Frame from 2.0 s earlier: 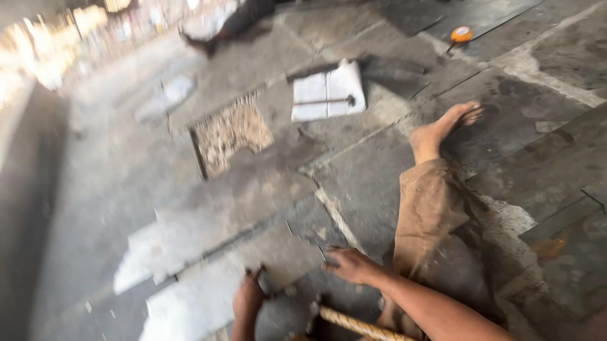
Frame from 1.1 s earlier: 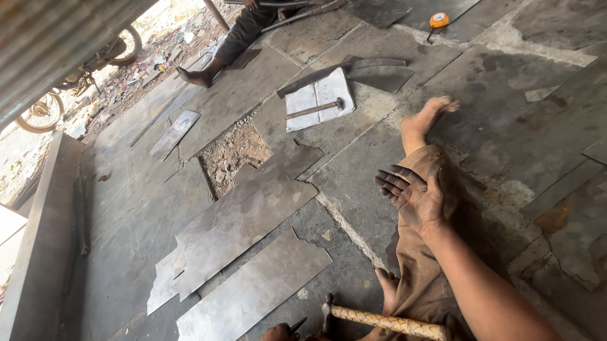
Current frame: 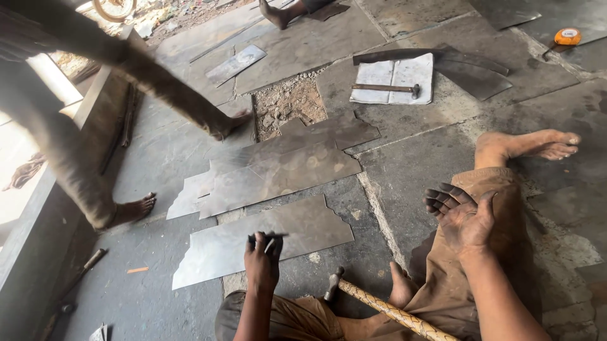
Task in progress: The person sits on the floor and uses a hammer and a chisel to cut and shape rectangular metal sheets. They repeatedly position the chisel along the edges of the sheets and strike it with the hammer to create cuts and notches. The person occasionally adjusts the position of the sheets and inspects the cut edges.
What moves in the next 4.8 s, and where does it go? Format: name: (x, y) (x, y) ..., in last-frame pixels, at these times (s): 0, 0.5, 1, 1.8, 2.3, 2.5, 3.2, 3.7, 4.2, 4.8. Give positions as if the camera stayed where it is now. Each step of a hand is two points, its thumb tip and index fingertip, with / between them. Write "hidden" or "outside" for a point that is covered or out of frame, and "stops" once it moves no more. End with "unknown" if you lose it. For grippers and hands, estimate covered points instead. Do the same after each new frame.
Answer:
small dark steel chisel: (268, 237) (249, 206) (244, 214) (257, 221) (338, 250) (342, 252) (337, 245) (332, 266) (339, 254) (345, 255)
left hand: (257, 234)/(264, 234) (233, 211)/(239, 203) (225, 225)/(229, 208) (237, 227)/(243, 215) (310, 245)/(328, 238) (322, 242)/(337, 239) (316, 229)/(327, 232) (324, 246)/(331, 252) (337, 239)/(346, 250) (346, 244)/(349, 246)
right hand: (497, 189)/(443, 187) (492, 190)/(440, 190) (491, 196)/(442, 199) (454, 192)/(412, 204) (359, 283)/(347, 283) (357, 291)/(349, 288) (345, 266)/(347, 261) (344, 276)/(340, 281) (345, 269)/(346, 268) (350, 272)/(350, 266)

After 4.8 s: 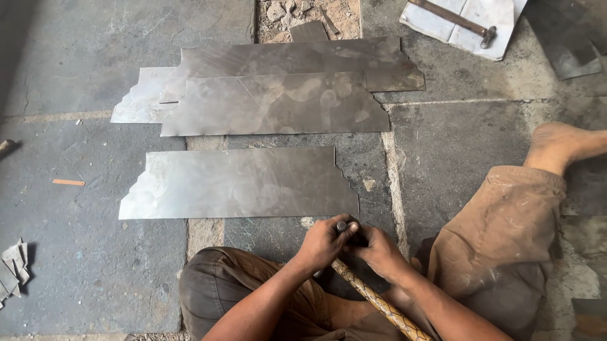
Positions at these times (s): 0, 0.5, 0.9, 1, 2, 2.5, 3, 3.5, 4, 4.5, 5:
hammer with yellow patterned handle: (374, 298) (403, 301) (453, 202) (453, 204) (378, 192) (375, 180) (375, 179) (419, 203) (431, 204) stops
small dark steel chisel: (345, 230) (272, 192) (318, 211) (310, 216) (317, 217) (314, 218) (312, 217) (291, 185) (295, 205) (373, 262) (367, 200)
left hand: (354, 223)/(352, 222) (285, 188)/(286, 185) (321, 223)/(319, 195) (311, 223)/(313, 192) (317, 219)/(317, 195) (316, 222)/(316, 196) (317, 219)/(316, 194) (295, 181)/(302, 178) (264, 193)/(295, 183) (374, 263)/(374, 249) (367, 198)/(369, 186)
right hand: (345, 250)/(344, 240) (373, 264)/(378, 223) (426, 197)/(432, 190) (415, 201)/(421, 201) (377, 204)/(386, 189) (370, 189)/(381, 175) (367, 184)/(378, 169) (407, 206)/(417, 185) (449, 217)/(444, 201) (443, 214)/(438, 204) (444, 212)/(441, 207)

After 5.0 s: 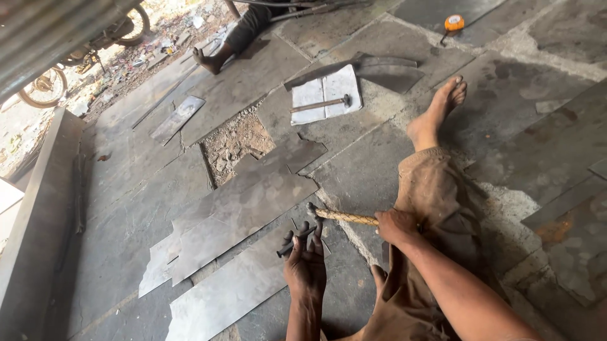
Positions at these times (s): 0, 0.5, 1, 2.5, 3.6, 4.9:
small dark steel chisel: (297, 242) (294, 226) (292, 302) (338, 301) stops
left hand: (294, 240)/(293, 232) (291, 225)/(290, 216) (307, 288)/(308, 284) (350, 292)/(351, 288) stops
right hand: (380, 220)/(379, 218) (380, 223)/(381, 216) (378, 230)/(385, 217) (373, 231)/(385, 220) stops

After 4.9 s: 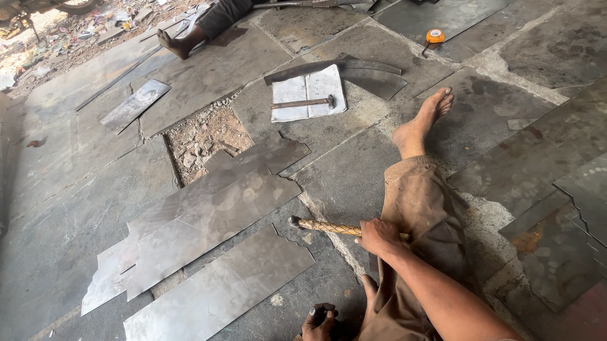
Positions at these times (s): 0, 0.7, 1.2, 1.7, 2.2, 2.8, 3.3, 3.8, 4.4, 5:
hammer with yellow patterned handle: (345, 230) (344, 230) (344, 230) (343, 230) (344, 230) (344, 230) (345, 230) (345, 230) (349, 234) (336, 242)
small dark steel chisel: (318, 314) (317, 313) (317, 314) (318, 315) (316, 315) (317, 315) (321, 315) (349, 325) (323, 317) (299, 300)
left hand: (335, 303)/(334, 298) (334, 302)/(333, 297) (333, 304)/(333, 300) (332, 307)/(332, 303) (331, 306)/(332, 302) (331, 307)/(332, 302) (338, 305)/(337, 300) (370, 319)/(371, 315) (330, 322)/(336, 309) (292, 305)/(276, 281)
right hand: (356, 240)/(366, 230) (355, 240)/(366, 229) (354, 240)/(367, 231) (354, 241)/(366, 230) (355, 241)/(366, 231) (354, 241)/(365, 232) (355, 241)/(365, 231) (355, 241)/(366, 229) (352, 245)/(363, 221) (344, 253)/(334, 231)

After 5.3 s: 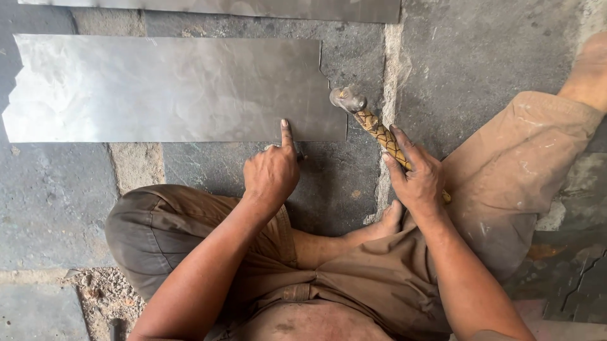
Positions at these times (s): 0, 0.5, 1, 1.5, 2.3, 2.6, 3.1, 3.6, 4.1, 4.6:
hammer with yellow patterned handle: (387, 142) (402, 155) (403, 169) (382, 126) (373, 101) (368, 96) (466, 92) (456, 66) stops
small dark steel chisel: (300, 158) (302, 154) (302, 153) (302, 155) (299, 157) (297, 158) (292, 152) (302, 152) (311, 145) (232, 113)
rust-brown notched metal template: hidden hidden (454, 186) (454, 186) (454, 186) (454, 186) (454, 186) (454, 186) (396, 194) (276, 168)
left hand: (282, 156)/(279, 119) (281, 155)/(280, 118) (282, 153)/(281, 118) (284, 158)/(283, 121) (280, 159)/(283, 123) (279, 159)/(282, 123) (302, 153)/(285, 121) (307, 153)/(294, 139) (313, 144)/(299, 147) (244, 109)/(236, 101)
right hand: (385, 155)/(395, 126) (405, 171)/(410, 141) (407, 183)/(410, 153) (387, 148)/(396, 117) (375, 126)/(385, 94) (365, 119)/(377, 85) (465, 105)/(468, 92) (411, 191)/(415, 155) (400, 170)/(417, 139) (353, 167)/(374, 134)

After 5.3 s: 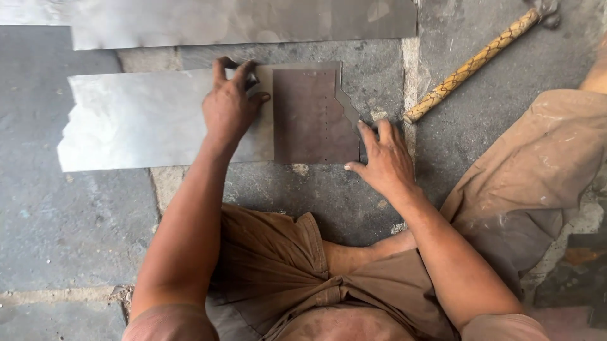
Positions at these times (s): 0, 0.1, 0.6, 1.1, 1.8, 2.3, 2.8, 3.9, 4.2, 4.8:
small dark steel chisel: (249, 83) (249, 81) (272, 140) (264, 155) stops
left hand: (266, 98)/(252, 64) (267, 99)/(251, 65) (279, 160)/(282, 121) (276, 168)/(281, 128) (280, 164)/(281, 127) (279, 165)/(281, 130) (275, 164)/(280, 129) (263, 161)/(279, 132) (270, 157)/(278, 132) (271, 155)/(278, 132)
right hand: (350, 169)/(365, 123) (351, 165)/(364, 123) (363, 164)/(365, 134) (361, 162)/(363, 137) (361, 163)/(364, 144) stops

